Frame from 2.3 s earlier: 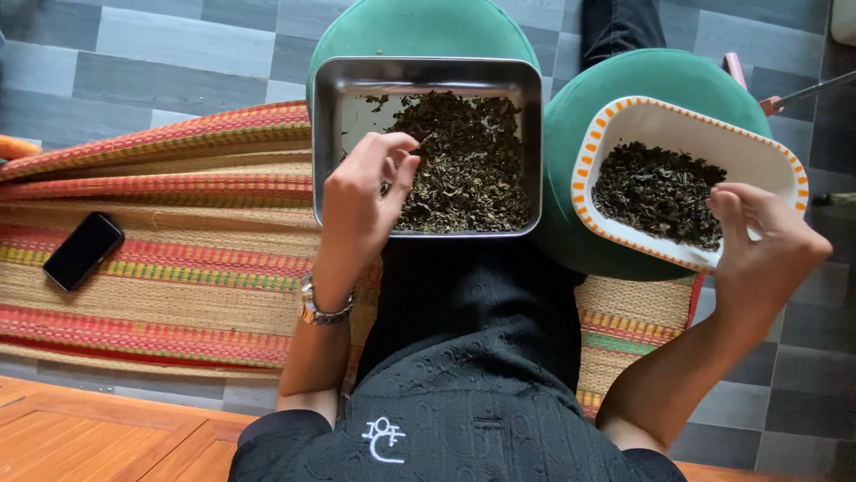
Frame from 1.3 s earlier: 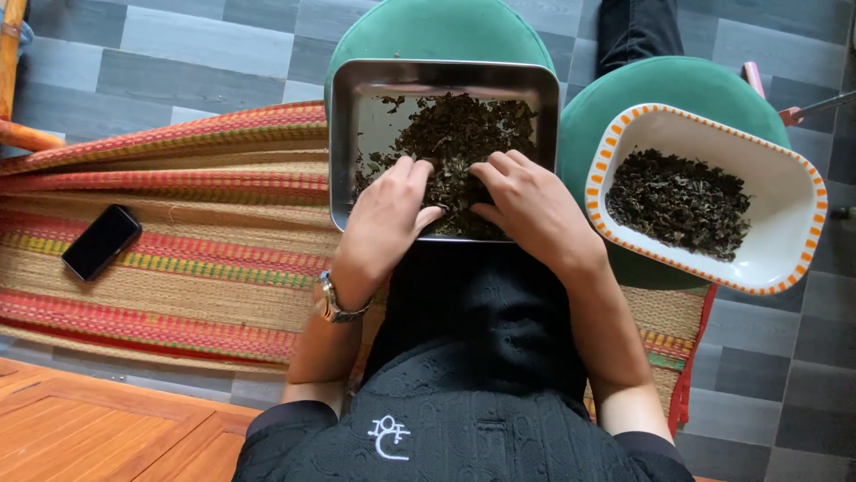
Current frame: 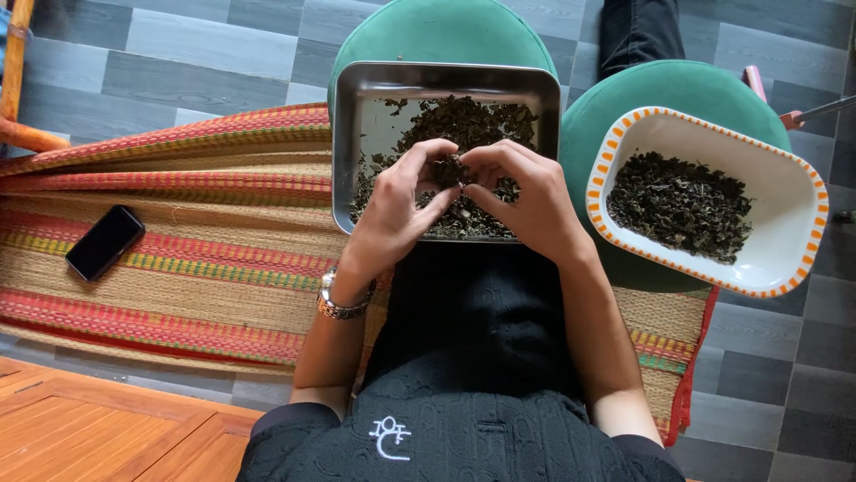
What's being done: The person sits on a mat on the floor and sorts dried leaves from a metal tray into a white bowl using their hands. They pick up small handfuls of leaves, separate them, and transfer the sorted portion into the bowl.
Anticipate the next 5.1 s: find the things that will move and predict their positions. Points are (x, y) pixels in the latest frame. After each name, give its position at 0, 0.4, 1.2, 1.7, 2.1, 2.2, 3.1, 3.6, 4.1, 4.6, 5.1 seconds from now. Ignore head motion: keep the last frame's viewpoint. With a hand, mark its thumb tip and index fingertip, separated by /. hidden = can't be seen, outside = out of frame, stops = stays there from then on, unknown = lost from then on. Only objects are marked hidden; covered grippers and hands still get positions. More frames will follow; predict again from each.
small clump of dried leaves: (449, 171) (450, 168) (432, 153) hidden hidden hidden hidden hidden hidden hidden hidden
left hand: (455, 191)/(456, 140) (454, 185)/(460, 145) (438, 162)/(442, 135) (438, 160)/(436, 140) (433, 158)/(435, 140) (442, 161)/(441, 142) (439, 163)/(439, 152) (380, 162)/(389, 149) (357, 189)/(362, 173) (355, 190)/(367, 179) (372, 177)/(368, 175)
right hand: (464, 185)/(462, 161) (467, 179)/(466, 161) (513, 168)/(517, 164) (722, 201)/(739, 184) (747, 211)/(761, 199) (693, 207)/(703, 185) (483, 168)/(485, 156) (478, 163)/(484, 161) (496, 168)/(497, 167) (564, 189)/(565, 180) (639, 199)/(645, 190)

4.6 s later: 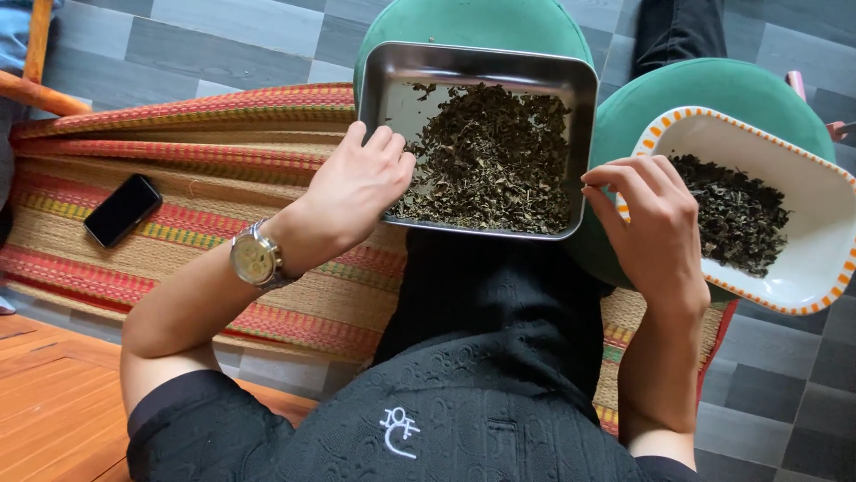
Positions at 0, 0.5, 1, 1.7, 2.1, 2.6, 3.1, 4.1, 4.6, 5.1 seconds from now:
left hand: (374, 181)/(387, 171) (391, 170)/(387, 168) (415, 172)/(413, 155) (421, 166)/(417, 162) (461, 163)/(460, 158) (650, 188)/(648, 185) (756, 205)/(757, 194) (432, 229)/(475, 170) (448, 198)/(470, 169) (456, 183)/(477, 134)
right hand: (588, 192)/(589, 183) (665, 207)/(672, 197) (746, 240)/(756, 224) (689, 227)/(703, 216) (689, 227)/(706, 219) (725, 243)/(740, 238) (737, 248)/(760, 239) (523, 248)/(540, 192) (466, 215)/(482, 174) (486, 188)/(483, 148)

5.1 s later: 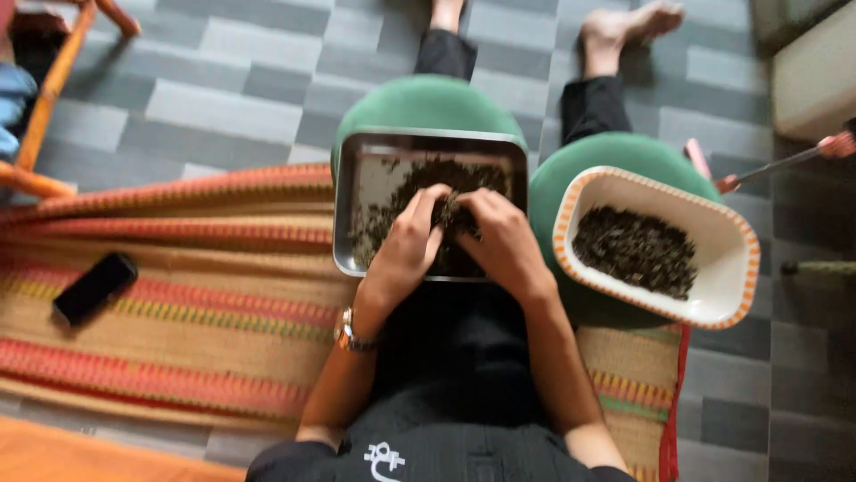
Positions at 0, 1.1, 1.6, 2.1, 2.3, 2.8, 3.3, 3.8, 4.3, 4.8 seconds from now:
handful of dried leaves: hidden hidden hidden hidden hidden (451, 231) (450, 220) (451, 209) (444, 200) (438, 197)
left hand: (437, 229)/(452, 187) (445, 209)/(451, 205) (437, 208)/(447, 189) (443, 211)/(442, 194) (445, 210)/(441, 209) (449, 256)/(448, 207) (443, 241)/(453, 200) (456, 231)/(450, 186) (415, 199)/(435, 177) (405, 198)/(431, 169)
right hand: (462, 234)/(457, 201) (459, 208)/(458, 206) (466, 205)/(459, 187) (479, 222)/(470, 225) (471, 210)/(464, 208) (456, 261)/(454, 206) (462, 237)/(456, 202) (465, 221)/(452, 192) (461, 215)/(454, 184) (473, 217)/(470, 226)

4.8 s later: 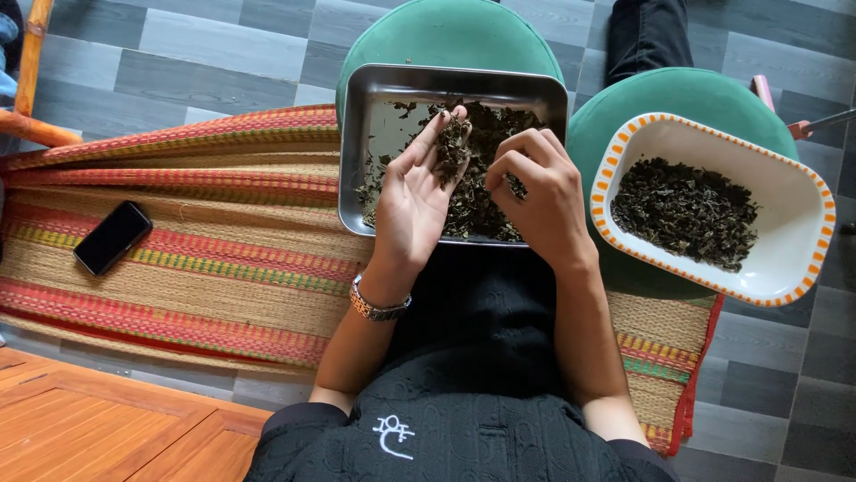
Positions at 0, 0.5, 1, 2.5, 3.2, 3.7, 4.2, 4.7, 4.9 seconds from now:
handful of dried leaves: (452, 145) (457, 146) (462, 152) (457, 157) (458, 161) (462, 162) hidden hidden hidden
left hand: (411, 147)/(444, 107) (413, 151)/(446, 112) (424, 155)/(456, 116) (440, 159)/(448, 108) (431, 147)/(456, 119) (432, 144)/(457, 128) (480, 187)/(503, 155) (468, 206)/(464, 165) (466, 202)/(470, 154)
right hand: (495, 169)/(491, 182) (481, 165)/(488, 160) (461, 148)/(469, 133) (676, 175)/(687, 169) (556, 177)/(565, 172) (536, 185)/(545, 175) (519, 211)/(531, 193) (488, 215)/(490, 162) (484, 204)/(485, 158)

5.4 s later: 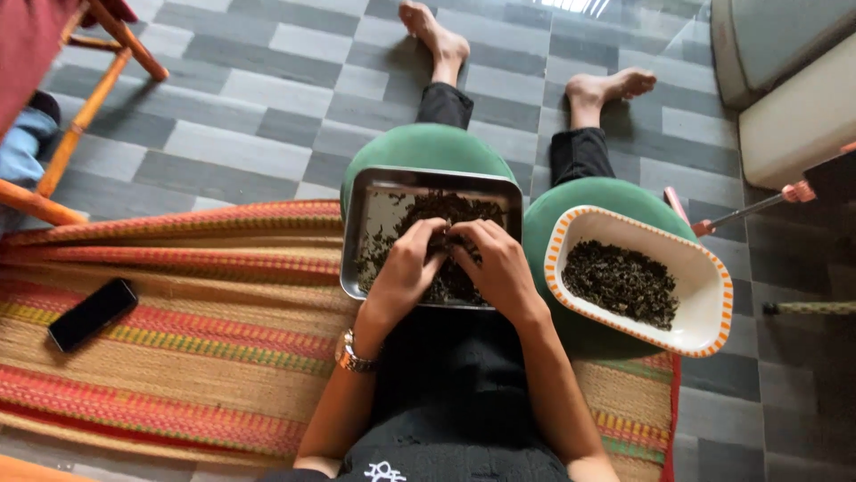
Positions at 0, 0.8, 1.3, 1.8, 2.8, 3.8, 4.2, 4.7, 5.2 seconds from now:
left hand: (442, 253)/(452, 222) (437, 246)/(444, 237) (432, 239)/(440, 231) (451, 252)/(439, 249) (447, 259)/(445, 252) (446, 266)/(441, 253) (444, 267)/(442, 260) (444, 258)/(442, 260) (446, 258)/(446, 254)
right hand: (456, 247)/(451, 233) (459, 246)/(459, 241) (452, 261)/(459, 246) (455, 264)/(463, 254) (456, 256)/(456, 249) (455, 268)/(458, 250) (456, 267)/(458, 257) (454, 266)/(457, 256) (462, 255)/(460, 252)

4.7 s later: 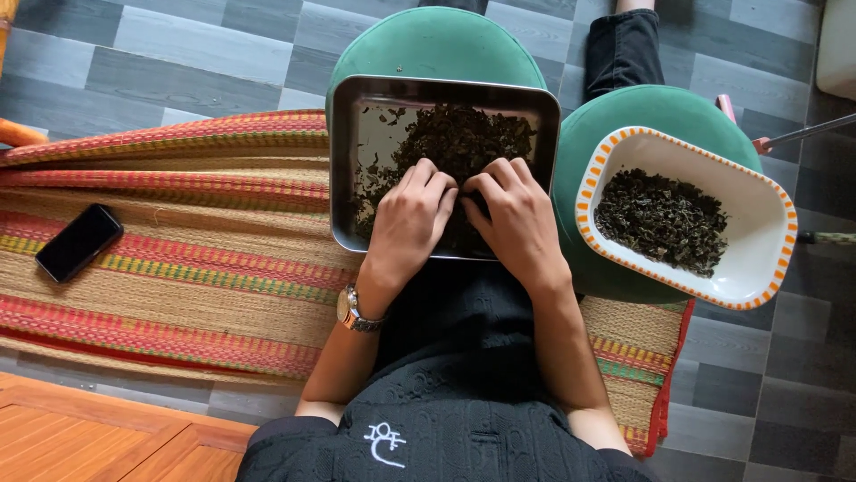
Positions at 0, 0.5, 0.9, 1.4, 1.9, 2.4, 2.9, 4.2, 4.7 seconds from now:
left hand: (455, 189)/(452, 190) (457, 191)/(457, 186) (453, 203)/(454, 190) (454, 182)/(453, 181) (447, 175)/(455, 170) (457, 184)/(455, 180) (456, 185)/(468, 176) (447, 173)/(452, 173) (452, 183)/(444, 183)
right hand: (467, 199)/(471, 188) (478, 189)/(476, 185) (481, 191)/(478, 187) (470, 197)/(473, 188) (469, 192)/(474, 185) (473, 191)/(479, 187) (476, 184)/(476, 179) (479, 180)/(480, 183) (696, 215)/(704, 209)

